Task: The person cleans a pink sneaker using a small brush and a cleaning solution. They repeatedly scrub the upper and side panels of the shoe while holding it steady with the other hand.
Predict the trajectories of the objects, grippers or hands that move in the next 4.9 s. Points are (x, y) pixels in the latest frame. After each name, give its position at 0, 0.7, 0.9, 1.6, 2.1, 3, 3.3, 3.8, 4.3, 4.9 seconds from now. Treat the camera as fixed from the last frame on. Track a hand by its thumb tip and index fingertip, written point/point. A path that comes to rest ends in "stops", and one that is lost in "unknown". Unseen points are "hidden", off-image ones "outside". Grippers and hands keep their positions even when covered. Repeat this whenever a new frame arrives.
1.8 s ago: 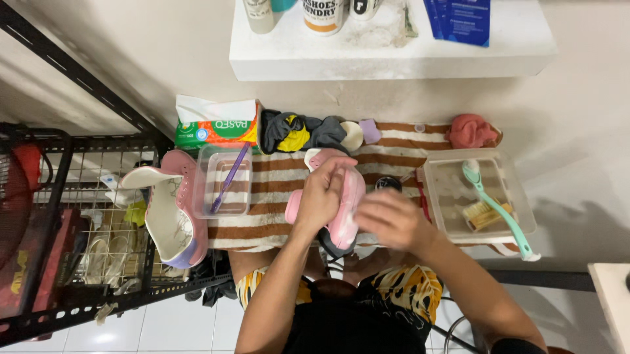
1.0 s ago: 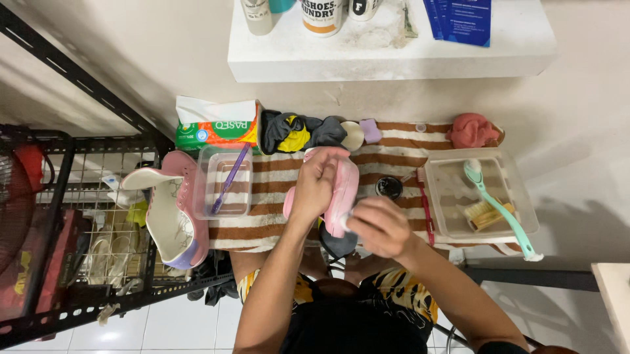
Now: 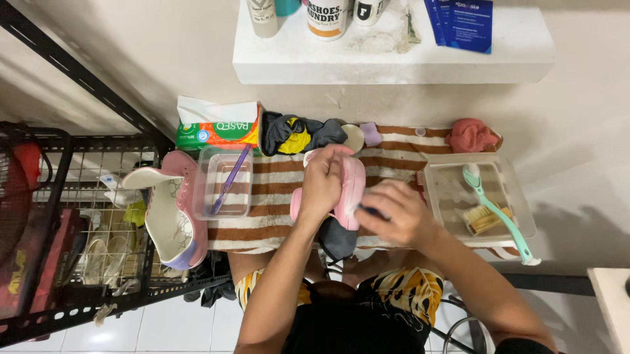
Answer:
small blue brush with white bristles: (368, 210) (384, 193) (385, 192) (375, 195) (372, 202) (369, 207) (370, 209) (366, 201) (358, 221) (365, 195)
right hand: (365, 218)/(352, 214) (387, 199)/(372, 196) (379, 209)/(367, 204) (380, 195)/(364, 193) (379, 202)/(361, 199) (377, 206)/(361, 204) (374, 206)/(361, 207) (373, 197)/(362, 197) (359, 223)/(354, 216) (373, 189)/(360, 189)

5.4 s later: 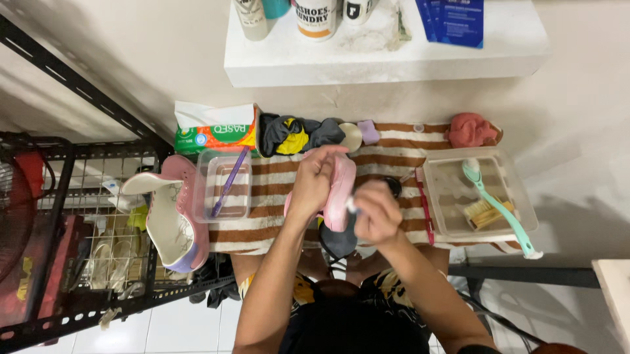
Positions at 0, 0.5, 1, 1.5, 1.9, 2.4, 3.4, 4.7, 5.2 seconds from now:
small blue brush with white bristles: (355, 206) (348, 211) (356, 188) (357, 185) (353, 205) (350, 216) (359, 181) (346, 209) (354, 179)
right hand: (359, 204)/(352, 203) (352, 209)/(344, 207) (360, 185)/(351, 184) (361, 183)/(353, 181) (357, 202)/(349, 200) (350, 209)/(343, 211) (367, 174)/(356, 175) (354, 202)/(343, 207) (364, 172)/(351, 176)

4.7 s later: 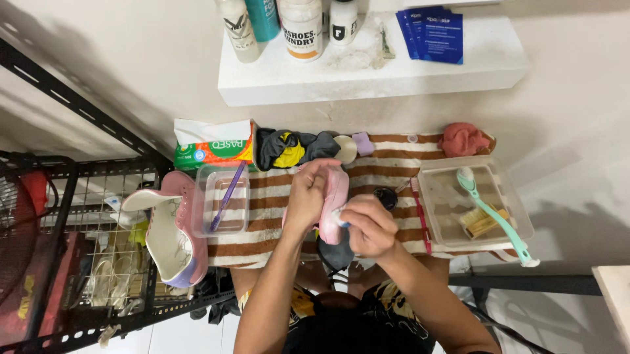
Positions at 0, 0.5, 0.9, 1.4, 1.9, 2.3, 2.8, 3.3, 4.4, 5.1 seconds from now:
pink shoe: (331, 205) (332, 205) (332, 206) (333, 205) (335, 206) (333, 205) (333, 202) (329, 199) (329, 189) (327, 185)
small blue brush with white bristles: (342, 219) (349, 189) (348, 212) (351, 200) (356, 184) (347, 211) (352, 187) (340, 217) (344, 174) (347, 179)
left hand: (318, 176)/(339, 159) (318, 176)/(341, 160) (319, 178)/(341, 164) (321, 177)/(343, 163) (321, 176)/(343, 162) (321, 177)/(344, 160) (318, 177)/(339, 159) (315, 171)/(334, 154) (317, 165)/(335, 144) (316, 161)/(337, 141)
right hand: (349, 212)/(338, 217) (358, 182)/(346, 186) (354, 207)/(344, 208) (355, 196)/(345, 196) (360, 177)/(348, 183) (351, 208)/(338, 209) (358, 182)/(349, 186) (344, 211)/(337, 212) (354, 166)/(341, 170) (355, 176)/(340, 174)

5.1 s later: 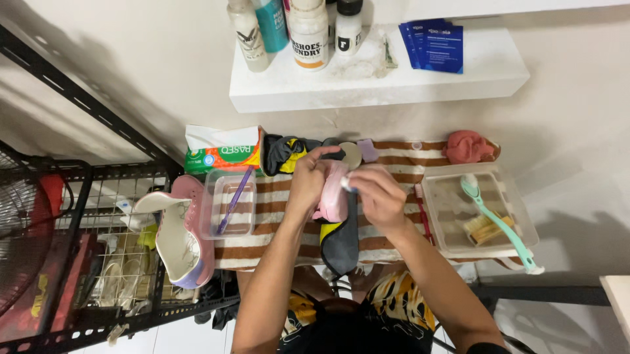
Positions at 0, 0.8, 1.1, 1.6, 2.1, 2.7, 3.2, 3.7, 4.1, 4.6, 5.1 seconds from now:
pink shoe: (332, 193) (334, 191) (336, 192) (337, 192) (333, 189) (333, 193) (340, 200) (339, 202) (343, 205) (338, 200) (335, 199)
small blue brush with white bristles: (350, 186) (347, 196) (352, 190) (355, 185) (342, 207) (342, 198) (350, 177) (348, 211) (356, 185) (346, 205) (354, 170)
left hand: (321, 169)/(341, 150) (322, 166)/(344, 150) (323, 167)/(344, 151) (323, 169)/(345, 153) (321, 169)/(343, 151) (322, 170)/(342, 154) (326, 173)/(348, 155) (329, 176)/(351, 160) (334, 176)/(356, 161) (326, 170)/(349, 155) (323, 172)/(344, 156)
right hand: (358, 183)/(344, 182) (355, 191)/(342, 189) (361, 178)/(346, 185) (366, 180)/(349, 180) (346, 198)/(336, 202) (348, 191)/(336, 192) (363, 174)/(345, 171) (359, 214)/(343, 210) (362, 183)/(349, 181) (352, 206)/(342, 207) (361, 172)/(350, 168)

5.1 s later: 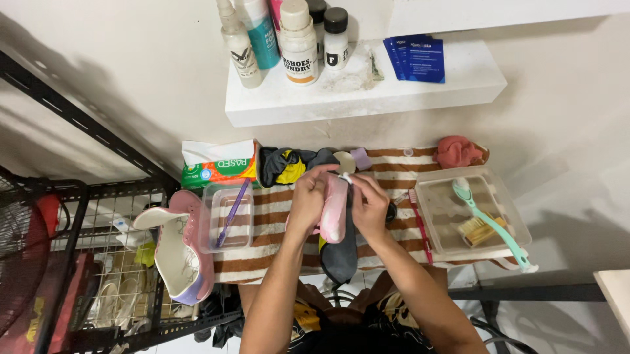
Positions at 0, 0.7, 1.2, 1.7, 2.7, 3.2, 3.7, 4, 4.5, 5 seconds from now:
pink shoe: (332, 208) (332, 206) (332, 207) (339, 213) (339, 211) (339, 211) (337, 211) (339, 211) (336, 218) (341, 221)
small blue brush with white bristles: (349, 179) (354, 181) (335, 218) (356, 203) (350, 226) (352, 225) (347, 232) (352, 219) (351, 220) (359, 203)
left hand: (319, 182)/(339, 165) (321, 184)/(342, 166) (326, 186)/(349, 169) (338, 188)/(360, 170) (334, 185)/(355, 170) (336, 186)/(359, 169) (335, 189)/(358, 174) (333, 190)/(356, 173) (332, 194)/(351, 168) (339, 201)/(360, 171)
right hand: (356, 180)/(346, 177) (358, 176)/(350, 177) (347, 219)/(332, 223) (362, 199)/(346, 201) (358, 217)/(343, 223) (359, 215)/(345, 220) (355, 223)/(337, 229) (358, 211)/(341, 216) (355, 211)/(339, 214) (362, 200)/(351, 200)

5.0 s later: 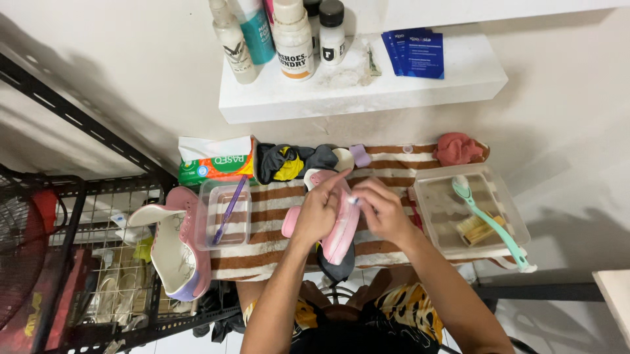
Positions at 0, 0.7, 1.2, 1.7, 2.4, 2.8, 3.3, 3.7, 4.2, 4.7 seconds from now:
pink shoe: (337, 219) (334, 217) (331, 217) (329, 214) (330, 207) (335, 206) (338, 217) (342, 218) (346, 225) (342, 218)
small blue brush with white bristles: (355, 201) (349, 237) (350, 214) (342, 223) (352, 203) (364, 202) (367, 205) (364, 209) (370, 235) (380, 215)
left hand: (335, 199)/(356, 169) (331, 198)/(351, 171) (329, 197)/(346, 171) (324, 188)/(343, 164) (329, 158)/(329, 153) (329, 160)/(328, 153) (327, 162)/(333, 162) (334, 161)/(332, 159) (322, 198)/(334, 168) (332, 235)/(335, 168)
right hand: (358, 198)/(348, 198) (354, 230)/(340, 232) (352, 208)/(344, 211) (348, 218)/(338, 222) (352, 197)/(348, 196) (361, 199)/(360, 196) (356, 199)/(360, 194) (356, 207)/(360, 201) (364, 232)/(366, 226) (373, 215)/(377, 209)

